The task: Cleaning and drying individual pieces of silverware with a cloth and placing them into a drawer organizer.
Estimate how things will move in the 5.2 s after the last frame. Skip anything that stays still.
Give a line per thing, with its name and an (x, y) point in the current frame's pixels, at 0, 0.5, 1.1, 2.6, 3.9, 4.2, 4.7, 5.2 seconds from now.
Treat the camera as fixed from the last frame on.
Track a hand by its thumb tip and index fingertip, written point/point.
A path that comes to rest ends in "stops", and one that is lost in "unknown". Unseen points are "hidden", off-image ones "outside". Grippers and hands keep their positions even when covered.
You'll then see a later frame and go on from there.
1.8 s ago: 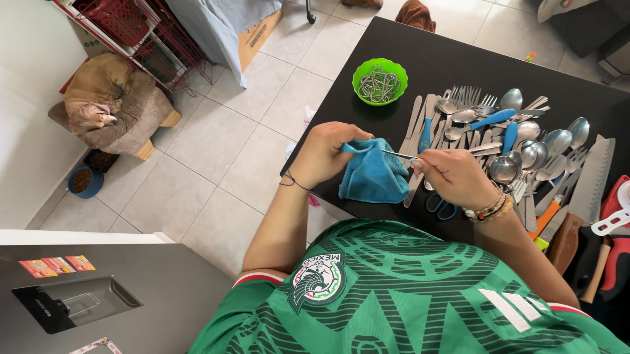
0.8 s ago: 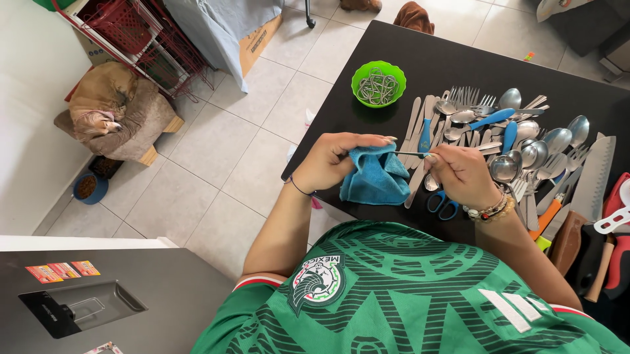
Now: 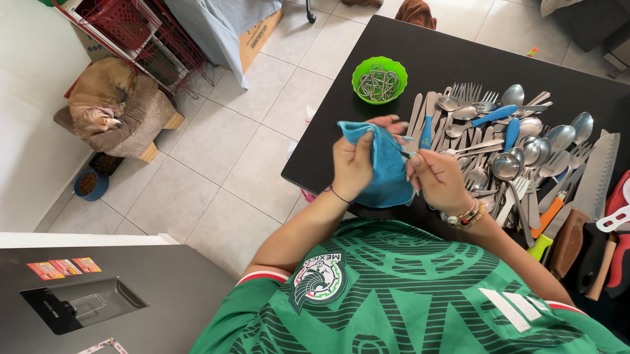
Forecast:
blue cleaning cloth: (384, 167) (389, 171) (392, 177) (381, 165) (373, 176) (377, 177) (386, 181) (387, 180)
metal spoon: (402, 151) (379, 125) (430, 109) (383, 131) (388, 156) (391, 167) (409, 167) (408, 164)
left hand: (372, 131)/(388, 120) (384, 132)/(403, 136) (410, 153)/(418, 165) (377, 124)/(393, 112) (385, 147)/(368, 144) (385, 154)/(373, 148) (368, 169)/(376, 160) (388, 165)/(379, 164)
right hand: (414, 155)/(412, 175) (407, 162)/(409, 171) (425, 106)/(413, 113) (393, 153)/(392, 157) (390, 167)/(390, 171) (400, 171)/(402, 173) (419, 174)/(428, 169) (422, 166)/(439, 165)

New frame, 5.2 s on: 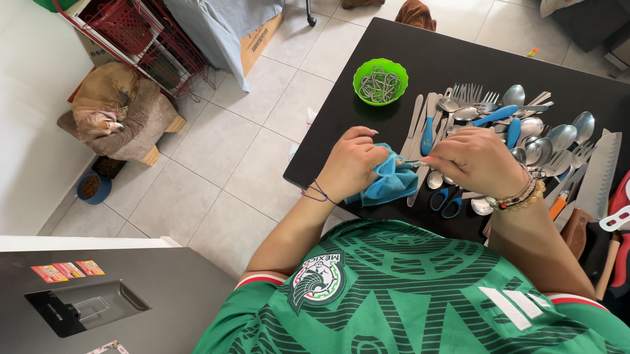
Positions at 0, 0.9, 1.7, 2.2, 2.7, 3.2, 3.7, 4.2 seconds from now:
blue cleaning cloth: (388, 180) (388, 175) (384, 175) (374, 150) (370, 160) (378, 175) (376, 173) (378, 159)
metal spoon: (408, 163) (410, 151) (393, 157) (378, 157) (378, 152) (402, 147) (398, 150) (384, 156)
left hand: (389, 165)/(379, 164) (370, 163)/(390, 141) (381, 144)/(379, 141) (357, 120)/(366, 118) (355, 120)/(356, 123) (362, 155)/(374, 145) (369, 142)/(372, 141) (358, 127)/(379, 131)
right hand: (423, 166)/(440, 164) (427, 155)/(438, 156) (408, 162)/(414, 174) (388, 175)/(391, 188) (398, 170)/(402, 188) (443, 140)/(440, 159) (433, 151)/(436, 168) (400, 167)/(403, 187)

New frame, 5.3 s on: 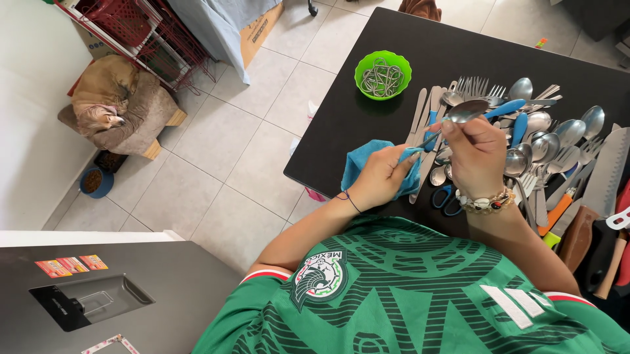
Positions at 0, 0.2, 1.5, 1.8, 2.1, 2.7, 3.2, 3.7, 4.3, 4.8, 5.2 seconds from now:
blue cleaning cloth: (372, 165) (373, 164) (376, 172) (370, 152) stops
metal spoon: (442, 127) (444, 127) (471, 161) (498, 232) (532, 340) outside outside outside outside outside outside
left hand: (418, 158)/(419, 156) (414, 154)/(413, 160) (400, 144)/(406, 124) (463, 221)/(483, 211) (505, 297)/(537, 303) outside outside outside outside stops
right hand: (442, 126)/(436, 128) (452, 122)/(445, 129) (484, 157)/(471, 161) (496, 234)/(489, 228) outside outside outside outside outside outside outside

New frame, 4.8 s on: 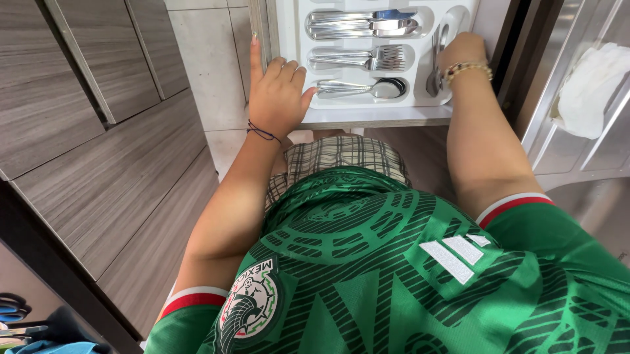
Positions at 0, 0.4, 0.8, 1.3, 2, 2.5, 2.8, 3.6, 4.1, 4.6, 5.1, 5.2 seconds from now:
blue cleaning cloth: (54, 348) (54, 348) (54, 348) (54, 348) (54, 348) (54, 348) (54, 348) (54, 348) (87, 351) outside outside outside
left hand: (316, 90)/(301, 71) (313, 89)/(300, 72) (312, 89)/(300, 72) (202, 133)/(165, 105) outside outside outside outside outside outside outside outside
right hand: (444, 53)/(454, 59) (434, 63)/(445, 64) (443, 61)/(445, 65) (262, 70)/(260, 57) outside outside outside outside outside outside outside outside

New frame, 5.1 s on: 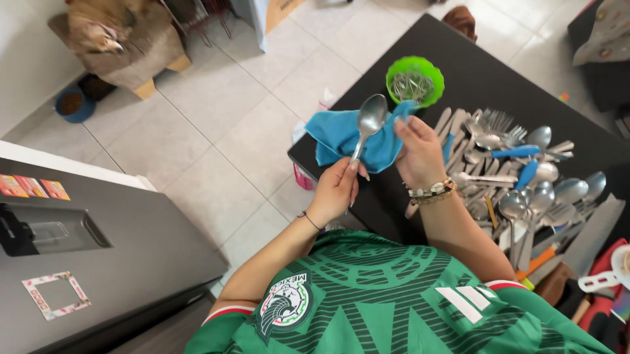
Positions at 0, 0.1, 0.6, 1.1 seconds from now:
blue cleaning cloth: (354, 138) (360, 136) (368, 136) (381, 143)
large metal spoon: (364, 136) (378, 140) (388, 138) (385, 161)
left hand: (355, 161)/(364, 175) (367, 167)/(375, 181) (378, 168)/(383, 182) (370, 181)/(360, 186)
right hand: (401, 122)/(396, 118) (412, 127)/(398, 125) (400, 143)/(398, 141) (415, 139)/(413, 138)

